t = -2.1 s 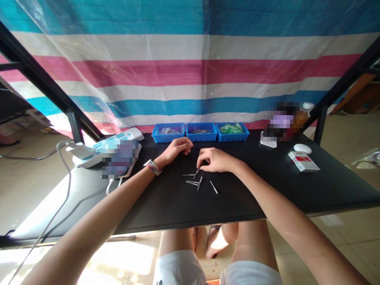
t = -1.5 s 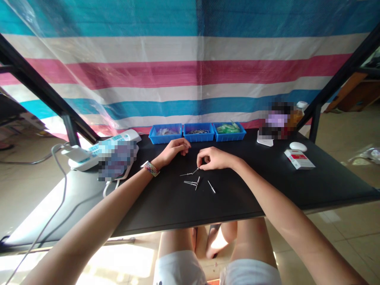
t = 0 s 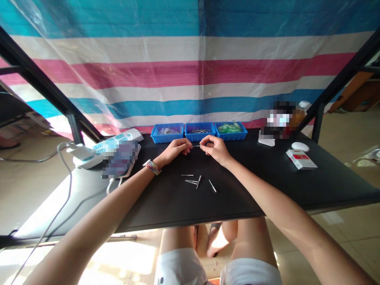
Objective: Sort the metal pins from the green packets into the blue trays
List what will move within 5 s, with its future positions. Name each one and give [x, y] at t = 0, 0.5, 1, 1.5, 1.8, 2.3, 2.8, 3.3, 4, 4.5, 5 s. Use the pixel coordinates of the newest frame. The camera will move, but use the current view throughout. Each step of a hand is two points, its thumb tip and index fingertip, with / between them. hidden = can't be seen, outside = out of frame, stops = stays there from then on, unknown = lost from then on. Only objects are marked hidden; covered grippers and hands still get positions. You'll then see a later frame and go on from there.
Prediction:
metal pin: [196, 146] [195, 148] [200, 141] [204, 132] hidden hidden hidden hidden hidden hidden hidden
metal pin: [188, 175] [188, 175] [188, 175] [188, 175] [188, 175] [190, 154] [194, 148] [194, 146] [194, 146] [195, 144] [205, 130]
right hand: [199, 147]/[201, 145] [198, 148]/[200, 147] [204, 141]/[207, 141] [211, 130]/[210, 133] [192, 163]/[195, 164] [191, 157]/[193, 156] [196, 146]/[198, 147] [197, 146]/[198, 146] [197, 147]/[197, 145] [199, 143]/[202, 143] [209, 128]/[207, 129]

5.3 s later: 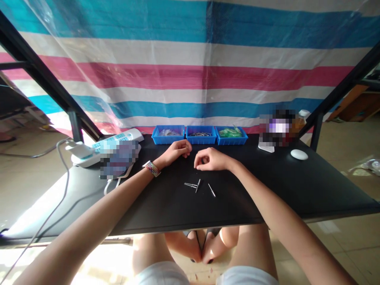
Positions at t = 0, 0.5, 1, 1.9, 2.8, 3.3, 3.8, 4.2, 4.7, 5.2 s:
metal pin: [198, 185] [198, 186] [201, 170] [197, 149] [196, 150] [217, 128] hidden hidden hidden hidden
metal pin: [192, 184] [192, 184] [192, 184] [192, 184] [192, 184] [192, 184] [192, 184] [192, 184] [189, 168] [196, 150]
right hand: [198, 167]/[197, 167] [204, 181]/[200, 181] [206, 168]/[205, 166] [199, 148]/[201, 148] [200, 149]/[201, 148] [218, 130]/[218, 131] [205, 146]/[206, 149] [198, 182]/[197, 180] [196, 170]/[197, 170] [199, 152]/[201, 151]

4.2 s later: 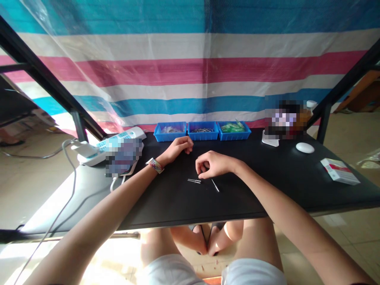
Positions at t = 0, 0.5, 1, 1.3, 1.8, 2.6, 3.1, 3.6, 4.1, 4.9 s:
metal pin: [195, 180] [192, 165] [198, 146] [199, 145] [199, 145] [198, 147] [214, 124] [234, 105] [210, 129] hidden
metal pin: [216, 185] [216, 185] [216, 185] [216, 185] [216, 185] [216, 185] [216, 185] [216, 185] [216, 185] [208, 167]
right hand: [201, 178]/[201, 176] [199, 166]/[200, 166] [201, 148]/[203, 147] [202, 144]/[204, 145] [203, 145]/[205, 142] [202, 147]/[203, 146] [217, 127]/[221, 130] [239, 110]/[238, 112] [213, 131]/[211, 132] [213, 169]/[215, 170]

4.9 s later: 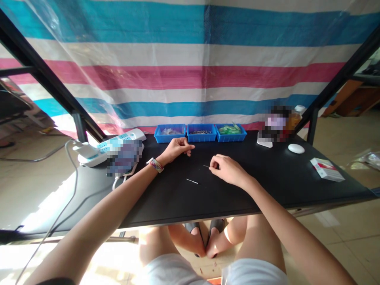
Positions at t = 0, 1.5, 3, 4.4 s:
metal pin: [207, 166] [198, 146] [205, 131] hidden
metal pin: [192, 181] [192, 181] [192, 181] [199, 149]
right hand: [211, 168]/[213, 169] [201, 146]/[202, 145] [210, 129]/[208, 129] [202, 149]/[204, 148]

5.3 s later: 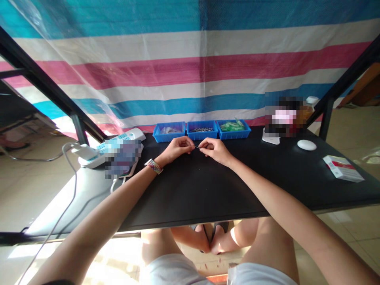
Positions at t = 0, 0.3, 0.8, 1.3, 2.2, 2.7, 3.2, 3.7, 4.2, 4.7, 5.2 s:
metal pin: [197, 147] [204, 132] [205, 130] hidden hidden hidden hidden hidden hidden hidden hidden
blue plastic tray: [170, 131] [170, 131] [170, 131] [169, 131] [179, 161] [218, 155] [218, 149] [215, 158] [220, 145] [199, 139] [167, 130]
pile of small clear packets: [170, 129] [170, 129] [170, 129] [174, 138] [183, 158] [198, 161] [214, 164] [213, 168] stops
left hand: [196, 148]/[193, 147] [197, 149]/[193, 149] [193, 142]/[185, 152] [183, 137]/[185, 131] [187, 169]/[190, 143] [216, 153]/[215, 141] [219, 176]/[203, 156] [228, 202]/[224, 175] [225, 195]/[221, 169] [200, 144]/[187, 107] [172, 137]/[177, 118]
right hand: [199, 150]/[200, 148] [208, 133]/[211, 133] [208, 131]/[205, 132] [217, 162]/[211, 162] [217, 171]/[212, 171] [224, 150]/[216, 142] [215, 147]/[206, 142] [214, 161]/[199, 150] [219, 144]/[204, 120] [212, 145]/[210, 117] [240, 137]/[236, 133]

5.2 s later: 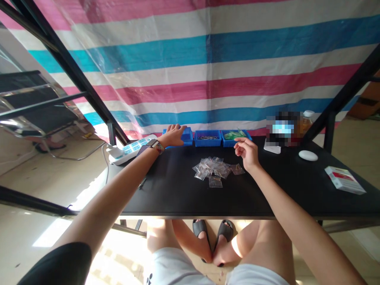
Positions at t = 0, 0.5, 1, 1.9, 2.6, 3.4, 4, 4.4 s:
blue plastic tray: [208, 139] [208, 139] [208, 139] [208, 139] [233, 133] [261, 139] [249, 141] [246, 142]
pile of small clear packets: [214, 169] [214, 169] [214, 169] [214, 169] [214, 169] [211, 165] [206, 169] [202, 166]
left hand: [182, 143]/[187, 127] [181, 142]/[189, 131] [183, 143]/[189, 130] [205, 143]/[207, 139] [231, 143]/[229, 141] [243, 185]/[249, 173] [235, 169]/[227, 168] [231, 177]/[228, 161]
right hand: [239, 144]/[236, 141] [233, 147]/[229, 145] [231, 148]/[228, 147] [234, 147]/[230, 146] [239, 138]/[235, 140] [274, 130]/[261, 131] [263, 132]/[249, 134] [259, 132]/[245, 135]

